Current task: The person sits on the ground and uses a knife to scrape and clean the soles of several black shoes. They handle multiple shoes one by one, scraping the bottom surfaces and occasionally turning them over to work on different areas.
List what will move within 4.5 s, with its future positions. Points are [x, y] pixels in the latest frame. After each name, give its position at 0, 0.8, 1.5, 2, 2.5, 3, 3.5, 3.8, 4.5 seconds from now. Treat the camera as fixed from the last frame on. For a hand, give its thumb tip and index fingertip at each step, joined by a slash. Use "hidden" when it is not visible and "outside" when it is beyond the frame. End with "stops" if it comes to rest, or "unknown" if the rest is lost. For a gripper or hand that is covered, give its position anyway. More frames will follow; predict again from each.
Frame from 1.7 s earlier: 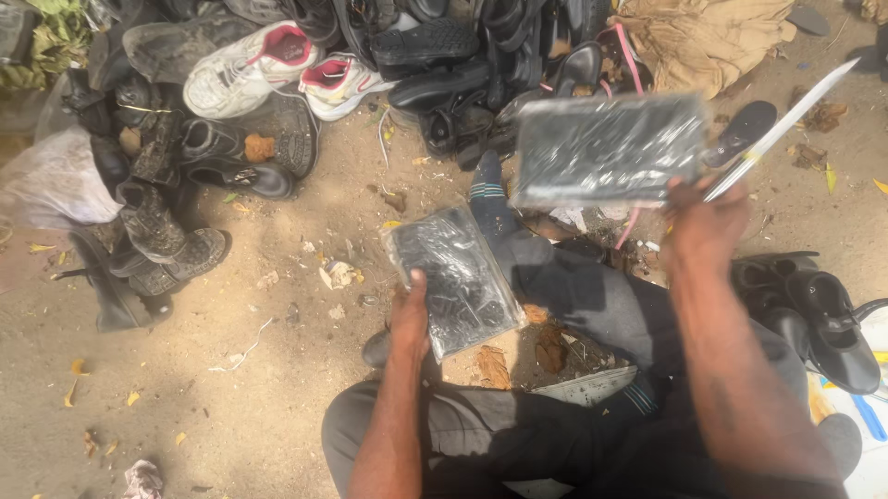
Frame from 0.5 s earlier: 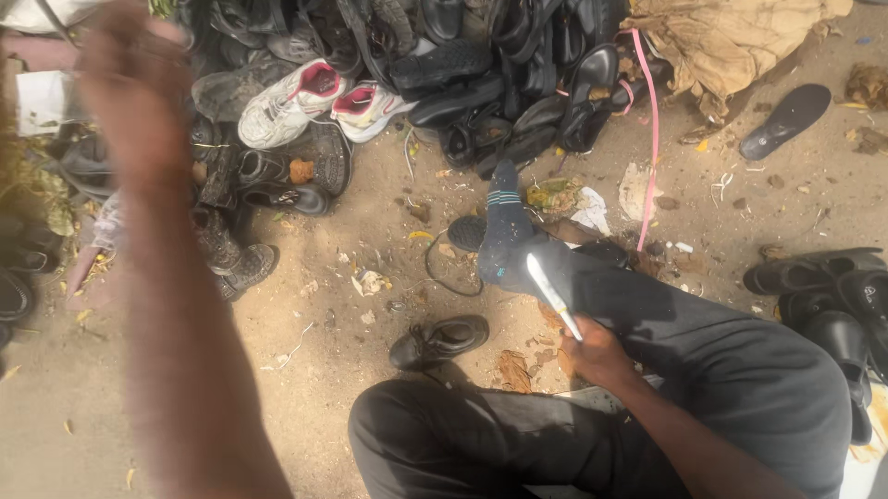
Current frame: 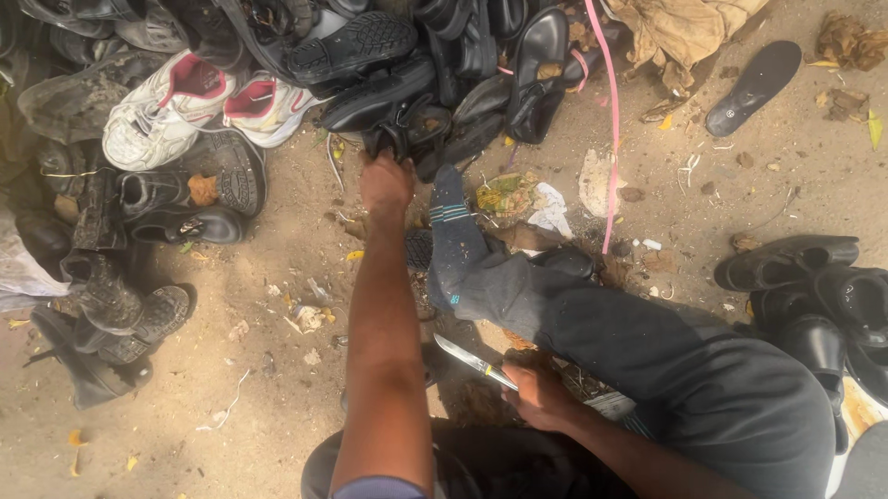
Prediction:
long knife with yellow-trimmed handle: [479, 365] [469, 389] [460, 385] [467, 369] [514, 340] [504, 369] [520, 382] [506, 380] [502, 373]
shiny black leather shoe: [377, 94] [387, 78] [336, 213] [350, 300] [470, 363] [467, 347] [439, 351] [439, 347] [442, 336]
dusty grey-black lace-up shoe: [350, 50] [321, 158] [297, 248] [314, 332] [314, 313] stops
black strap shoe: [405, 139] [421, 215] stops
left hand: [410, 164]/[387, 158] [377, 73]/[343, 64] [364, 247]/[314, 250] [376, 349]/[322, 336] [458, 407]/[444, 382] [472, 382]/[464, 372] [426, 375]/[410, 344] [413, 380]/[407, 365] [470, 382]/[436, 355]
right hand: [506, 393]/[511, 386] [498, 421]/[502, 408] [493, 409]/[492, 393] [495, 399]/[499, 385] [532, 381]/[529, 380] [521, 410]/[529, 398] [531, 415]/[540, 402] [523, 410]/[535, 396] [517, 404]/[532, 390]

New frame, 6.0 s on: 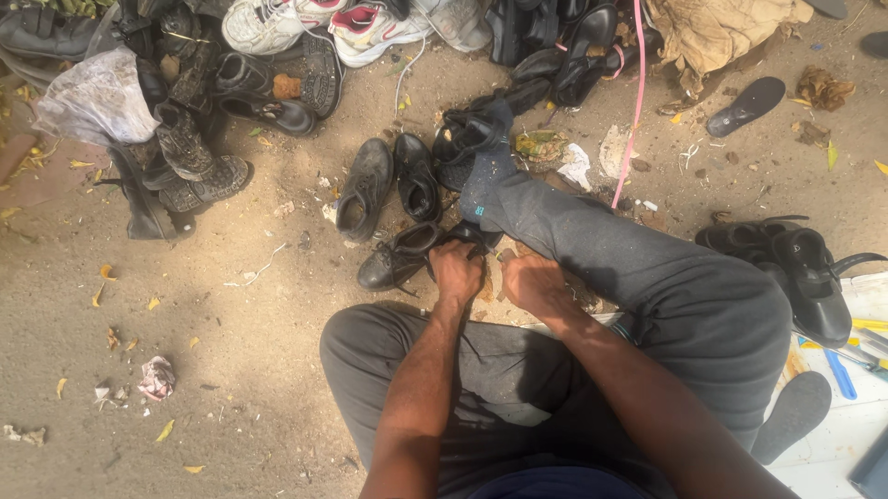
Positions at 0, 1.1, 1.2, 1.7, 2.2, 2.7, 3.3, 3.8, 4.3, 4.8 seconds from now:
long knife with yellow-trimmed handle: hidden [495, 275] [492, 272] [481, 264] [474, 292] [487, 298] [501, 295] [510, 279] [509, 293] [498, 284]
shiny black leather shoe: [472, 240] [478, 242] [479, 243] [478, 242] [483, 245] [484, 255] [472, 242] [488, 232] [491, 236] [495, 248]
left hand: [477, 257]/[474, 245] [478, 249]/[474, 240] [479, 250]/[473, 240] [475, 248]/[472, 239] [470, 243]/[467, 236] [473, 274]/[466, 274] [487, 268]/[484, 270] [498, 253]/[491, 253] [500, 244]/[498, 244] [491, 238]/[493, 240]
right hand: [503, 262]/[514, 273] [505, 291]/[502, 301] [501, 283]/[498, 283] [483, 272]/[479, 284] [473, 308]/[472, 314] [493, 314]/[494, 320] [507, 304]/[511, 292] [518, 302]/[521, 306] [514, 324]/[524, 313] [498, 295]/[501, 295]

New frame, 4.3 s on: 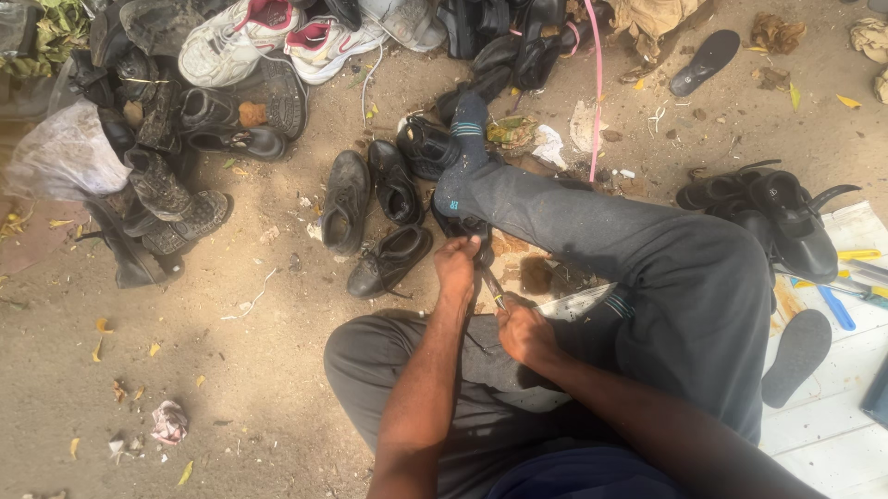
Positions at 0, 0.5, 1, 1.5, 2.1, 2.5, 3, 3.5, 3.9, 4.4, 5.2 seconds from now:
long knife with yellow-trimmed handle: [491, 283] [480, 276] [497, 282] [514, 130] [530, 172] [553, 154] [569, 95] [566, 52] [821, 427] outside [509, 259]
shiny black leather shoe: [465, 230] [470, 241] [465, 239] [462, 241] [467, 241] [466, 238] [465, 235] [460, 239] [468, 238] [454, 235] [425, 227]
black thick-soled shoe: hidden hidden hidden hidden hidden [557, 178] [566, 157] [435, 73] stops
left hand: [474, 237]/[473, 237] [464, 232]/[467, 234] [463, 275]/[457, 264] [474, 279]/[461, 265] [480, 274]/[466, 269] [478, 275]/[471, 266] [475, 274]/[468, 271] [481, 269]/[477, 268] [484, 282]/[479, 268] [500, 281]/[489, 271] [470, 238]/[469, 232]
right hand: [500, 313]/[509, 300] [481, 287]/[485, 286] [515, 301]/[519, 301] [520, 171]/[533, 160] [556, 184]/[557, 183] [561, 182]/[569, 177] [581, 142]/[592, 138] [513, 85]/[508, 112] [540, 206]/[524, 229] [747, 427]/[676, 437] [527, 283]/[529, 289]

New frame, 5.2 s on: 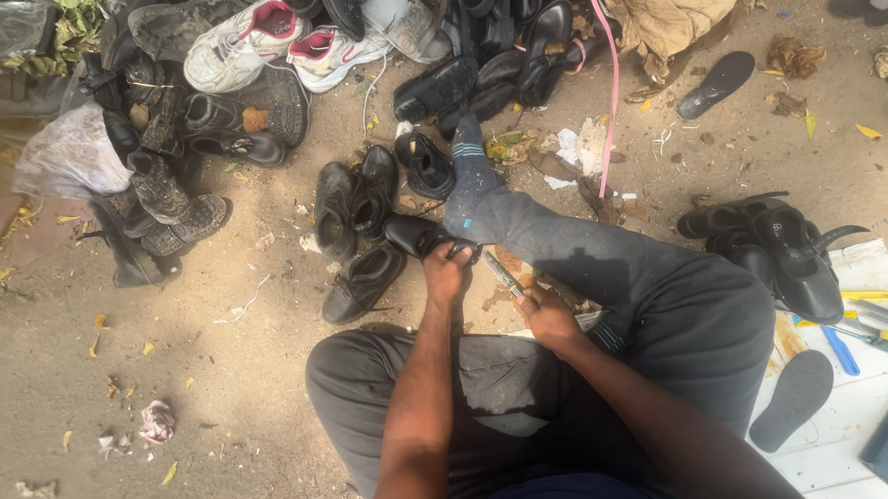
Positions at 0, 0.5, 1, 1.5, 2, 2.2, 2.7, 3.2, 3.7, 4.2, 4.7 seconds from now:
long knife with yellow-trimmed handle: [504, 274] [490, 291] [495, 272] [479, 260] [475, 261] [466, 255] [458, 266] [455, 266] [452, 274] [481, 284] [475, 268]
shiny black leather shoe: [423, 237] [432, 265] [416, 262] [422, 258] [423, 256] [424, 252] [425, 241] [424, 236] [424, 242] [437, 244] [437, 240]
left hand: [467, 250]/[467, 245] [465, 257]/[456, 260] [459, 256]/[448, 248] [451, 245]/[443, 243] [450, 245]/[448, 242] [446, 244]/[445, 241] [436, 243]/[434, 240] [429, 241]/[427, 238] [421, 243]/[418, 244] [436, 245]/[422, 235] [455, 265]/[447, 269]
right hand: [520, 300]/[522, 306] [489, 297]/[494, 285] [509, 294]/[511, 290] [494, 280]/[497, 271] [489, 276]/[489, 270] [481, 275]/[481, 271] [468, 278]/[469, 280] [470, 294]/[471, 283] [460, 296]/[465, 294] [499, 303]/[498, 288] [493, 281]/[489, 269]

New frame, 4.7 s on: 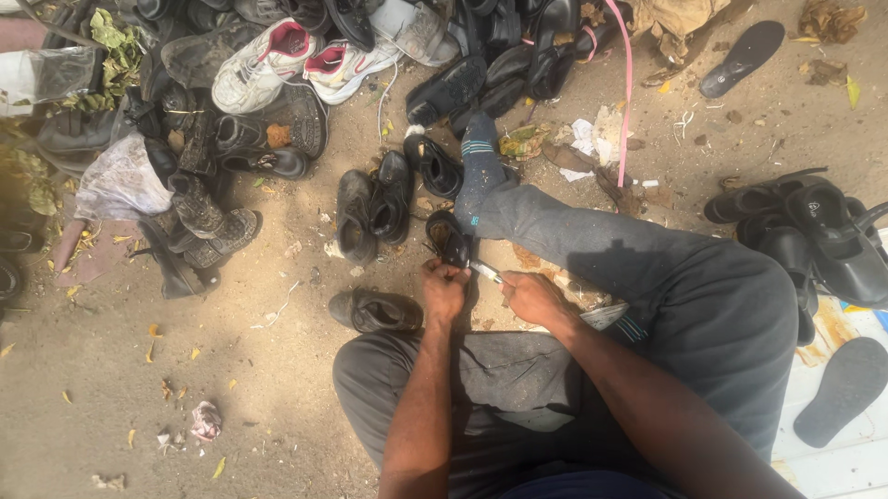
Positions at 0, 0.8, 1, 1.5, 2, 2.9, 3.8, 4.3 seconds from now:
long knife with yellow-trimmed handle: [486, 272] [486, 301] [493, 309] [496, 307] [493, 297] [477, 298] [496, 280] [523, 264]
shiny black leather shoe: [448, 244] [459, 251] [460, 251] [469, 256] [463, 260] [443, 279] [460, 260] [463, 269]
left hand: [467, 269]/[460, 273] [465, 266]/[464, 268] [467, 266]/[468, 262] [466, 264]/[471, 253] [471, 270]/[463, 265] [463, 296]/[454, 293] [471, 279]/[456, 258] [423, 273]/[417, 270]
right hand: [504, 285]/[501, 272] [497, 317]/[498, 314] [500, 327]/[505, 321] [496, 323]/[507, 310] [500, 322]/[506, 310] [499, 303]/[481, 290] [522, 300]/[515, 284] [544, 292]/[536, 275]

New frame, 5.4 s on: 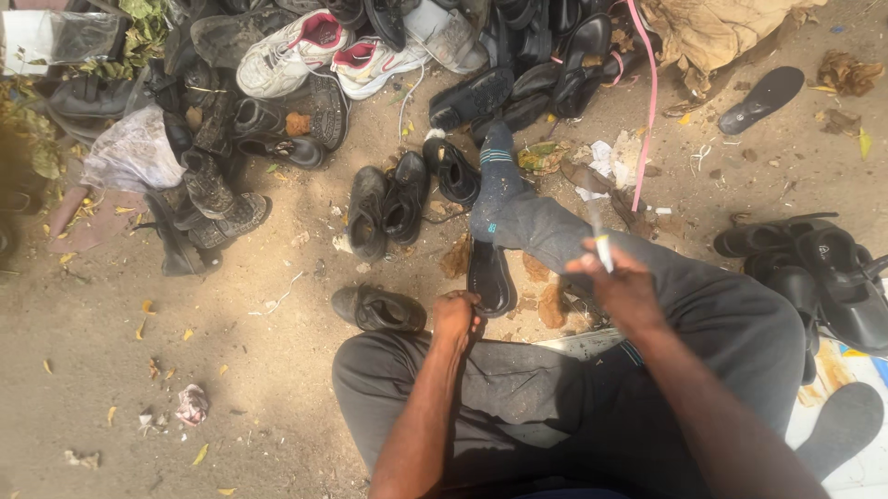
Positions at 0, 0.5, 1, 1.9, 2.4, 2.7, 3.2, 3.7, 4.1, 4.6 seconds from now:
long knife with yellow-trimmed handle: [601, 243] [557, 255] [509, 274] [496, 297] [474, 289] [467, 284] [474, 288] [476, 295] [476, 298] [487, 314]
black shoe with long loose lace: [405, 197] [405, 197] [408, 226] [460, 270] [462, 267] [459, 269] [462, 263] [465, 267] [467, 265] [483, 271]
left hand: [475, 299]/[477, 300] [286, 217]/[259, 212] [417, 262]/[413, 256] [459, 288]/[459, 288] [462, 295]/[461, 289] [458, 294]/[459, 287] [460, 282]/[458, 278] [459, 280]/[456, 277] [464, 284]/[461, 278] [480, 286]/[480, 282]
right hand: [596, 257]/[593, 242] [555, 286]/[555, 277] [532, 294]/[527, 293] [515, 320]/[514, 296] [496, 317]/[496, 297] [501, 313]/[495, 293] [501, 313]/[495, 291] [488, 311]/[489, 311] [480, 318]/[483, 307] [485, 329]/[491, 317]

